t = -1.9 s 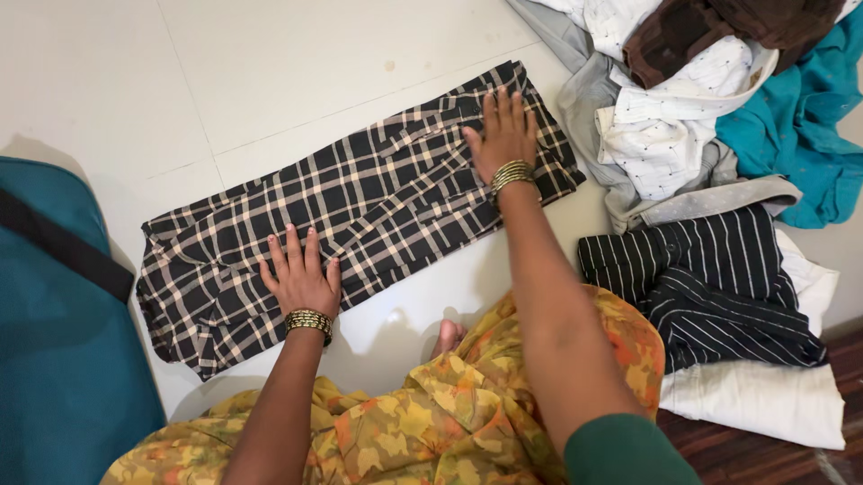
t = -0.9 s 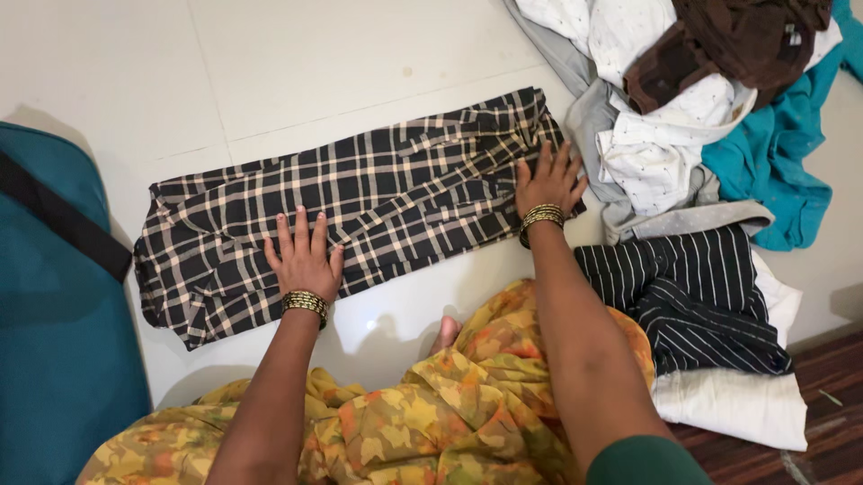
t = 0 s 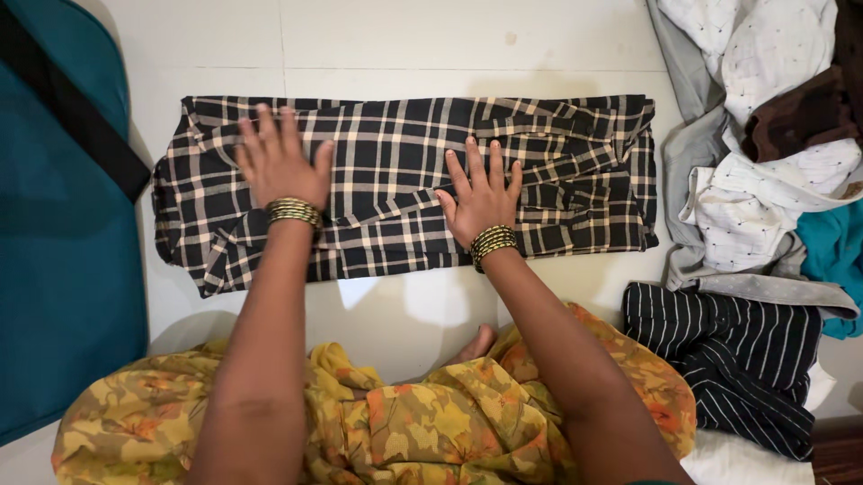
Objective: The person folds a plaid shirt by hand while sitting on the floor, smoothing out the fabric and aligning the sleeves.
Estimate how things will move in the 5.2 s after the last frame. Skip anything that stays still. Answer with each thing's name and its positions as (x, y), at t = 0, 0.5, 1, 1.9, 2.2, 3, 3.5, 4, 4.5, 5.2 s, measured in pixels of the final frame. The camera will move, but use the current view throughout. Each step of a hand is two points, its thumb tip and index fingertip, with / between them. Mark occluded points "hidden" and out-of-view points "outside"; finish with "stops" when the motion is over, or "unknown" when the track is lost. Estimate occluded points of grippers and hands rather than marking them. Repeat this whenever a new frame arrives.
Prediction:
left hand: (328, 141)/(285, 109) (420, 172)/(415, 129) (330, 122)/(287, 85) (417, 154)/(393, 110) (328, 132)/(289, 95) (457, 241)/(442, 192) (348, 253)/(311, 205) (385, 261)/(377, 220) (390, 305)/(357, 256) (396, 302)/(372, 251)
right hand: (440, 192)/(450, 153) (425, 175)/(431, 137) (510, 130)/(542, 92) (498, 172)/(520, 141) (499, 171)/(522, 140) (469, 184)/(487, 150) (474, 229)/(494, 189) (456, 249)/(463, 212) (432, 299)/(438, 253) (419, 297)/(423, 255)

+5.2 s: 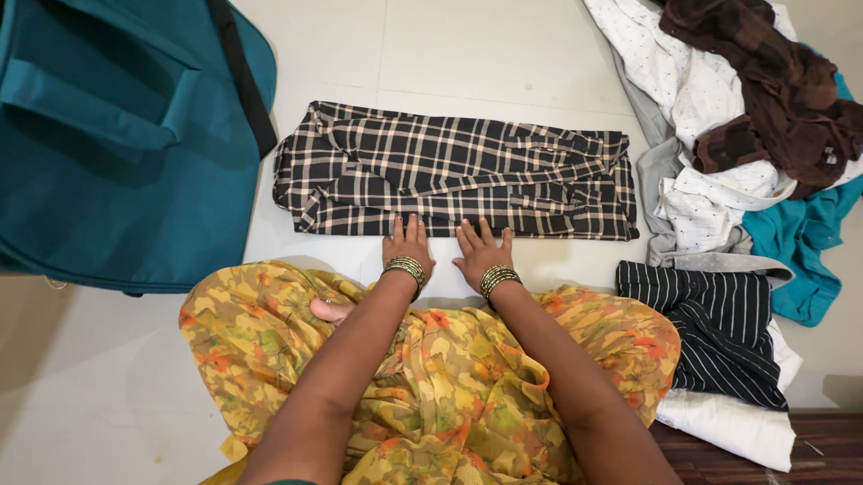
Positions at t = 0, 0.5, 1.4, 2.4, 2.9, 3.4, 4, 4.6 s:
left hand: (435, 262)/(421, 222) (434, 243)/(403, 212) (334, 219)/(317, 220) (421, 170)/(406, 138) (352, 126)/(326, 105) (439, 168)/(432, 141) (403, 142)/(382, 119) (408, 157)/(393, 130)
right hand: (454, 259)/(459, 229) (476, 249)/(492, 214) (491, 220)/(503, 213) (506, 205)/(524, 185) (506, 204)/(524, 184) (509, 203)/(526, 183) (509, 199)/(526, 183) (426, 163)/(438, 138)

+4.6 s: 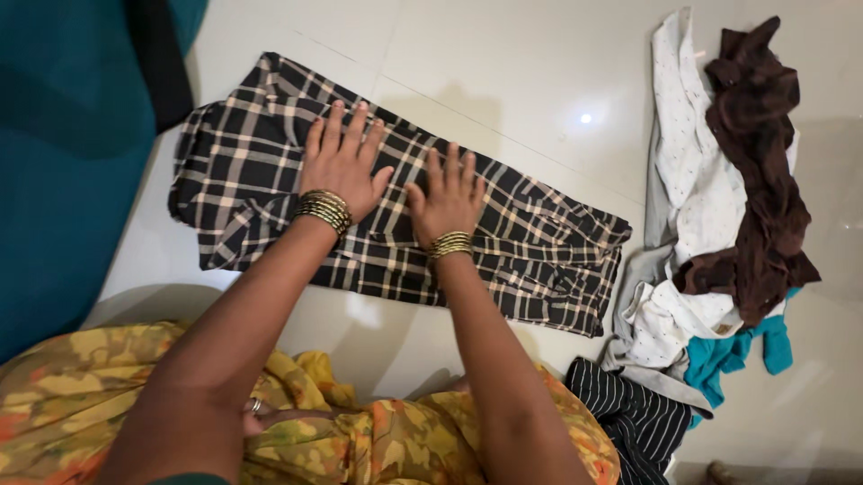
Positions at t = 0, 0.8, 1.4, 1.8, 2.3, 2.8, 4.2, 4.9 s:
left hand: (388, 169)/(378, 118) (387, 164)/(374, 114) (381, 162)/(369, 114) (456, 251)/(460, 201) (418, 231)/(411, 182) (366, 171)/(338, 125) (393, 172)/(374, 116) (283, 159)/(273, 123)
right hand: (409, 182)/(434, 148) (504, 209)/(535, 194) (493, 242)/(521, 222) (510, 248)/(537, 229) stops

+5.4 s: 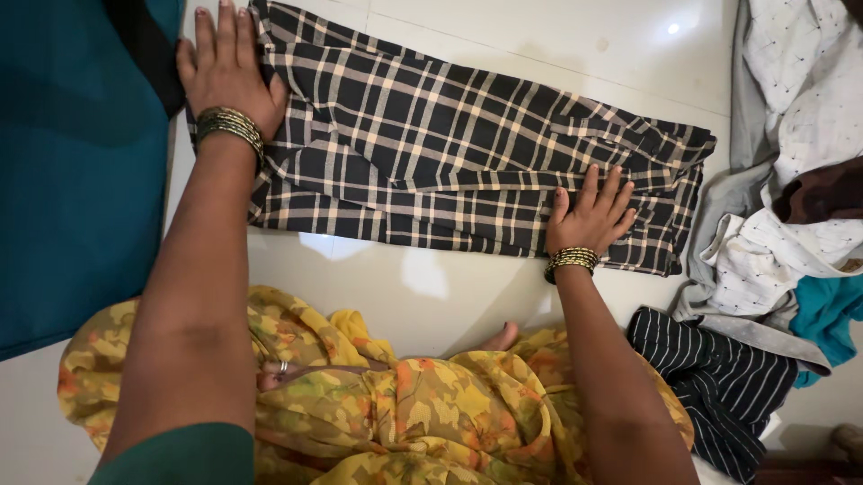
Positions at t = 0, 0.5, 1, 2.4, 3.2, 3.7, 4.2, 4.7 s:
black and cream plaid shirt: (456, 158) (456, 158) (456, 158) (453, 150) (441, 147) (436, 136) (428, 155) (392, 128)
left hand: (274, 75)/(240, 10) (274, 162)/(275, 126) (342, 218)/(337, 188) (340, 233)/(326, 182) (335, 232)/(319, 179) (338, 230)/(320, 177) (340, 207)/(320, 191) (327, 209)/(313, 196)
right hand: (563, 189)/(594, 166) (571, 181)/(605, 159) (567, 207)/(601, 173) (671, 202)/(672, 204) (667, 211)/(730, 184) (625, 222)/(641, 194) (622, 190)/(623, 177) (463, 162)/(466, 148)

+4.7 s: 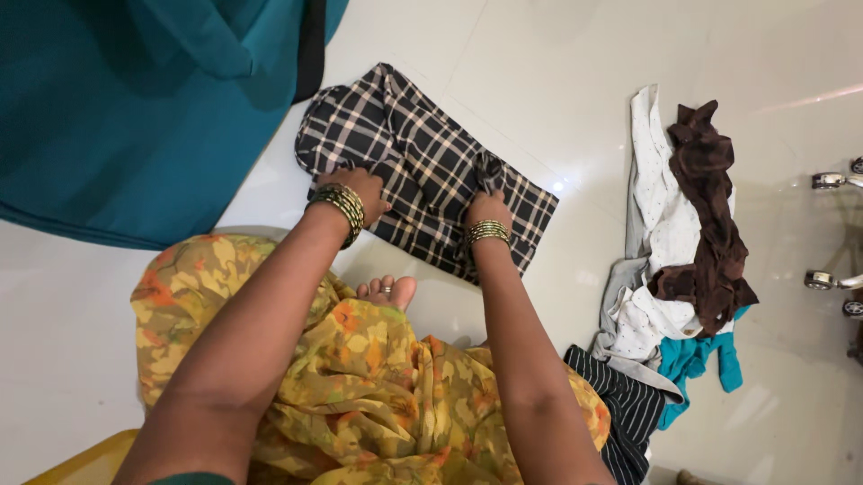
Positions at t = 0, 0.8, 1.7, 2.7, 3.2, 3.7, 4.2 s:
black and cream plaid shirt: (421, 175) (409, 170) (403, 177) (403, 177) (403, 177) (403, 177) (424, 184)
left hand: (387, 208)/(372, 198) (460, 278)/(447, 262) (506, 181)/(494, 142) (496, 235)/(503, 188) (461, 261)/(470, 221) (447, 266)/(464, 222) (440, 241)/(434, 242)
right hand: (478, 208)/(479, 200) (464, 284)/(476, 249) (497, 250)/(523, 233) (498, 253)/(526, 236) (499, 264)/(529, 256) (486, 280)/(515, 259) (456, 282)/(460, 262)

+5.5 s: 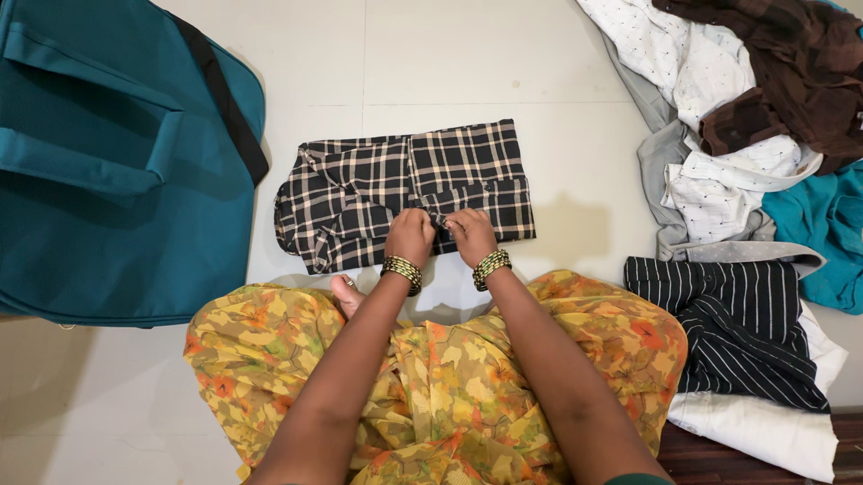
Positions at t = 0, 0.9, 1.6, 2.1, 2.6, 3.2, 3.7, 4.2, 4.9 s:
black and cream plaid shirt: (405, 195) (406, 192) (408, 192) (400, 195) (400, 195) (400, 195) (420, 188) (430, 193) (379, 184)
left hand: (429, 219)/(425, 219) (433, 228)/(431, 224) (411, 231)/(416, 233) (428, 243)/(417, 235) (433, 226)/(427, 211) (430, 229)/(414, 197) (438, 224)/(425, 189) (318, 209)/(305, 203) (347, 206)/(334, 195)
right hand: (450, 224)/(448, 221) (445, 226)/(443, 224) (441, 242)/(437, 241) (492, 224)/(518, 200) (427, 260)/(426, 232) (465, 201)/(475, 179) (520, 182)/(534, 182) (530, 165)/(532, 163) (350, 190)/(361, 181)

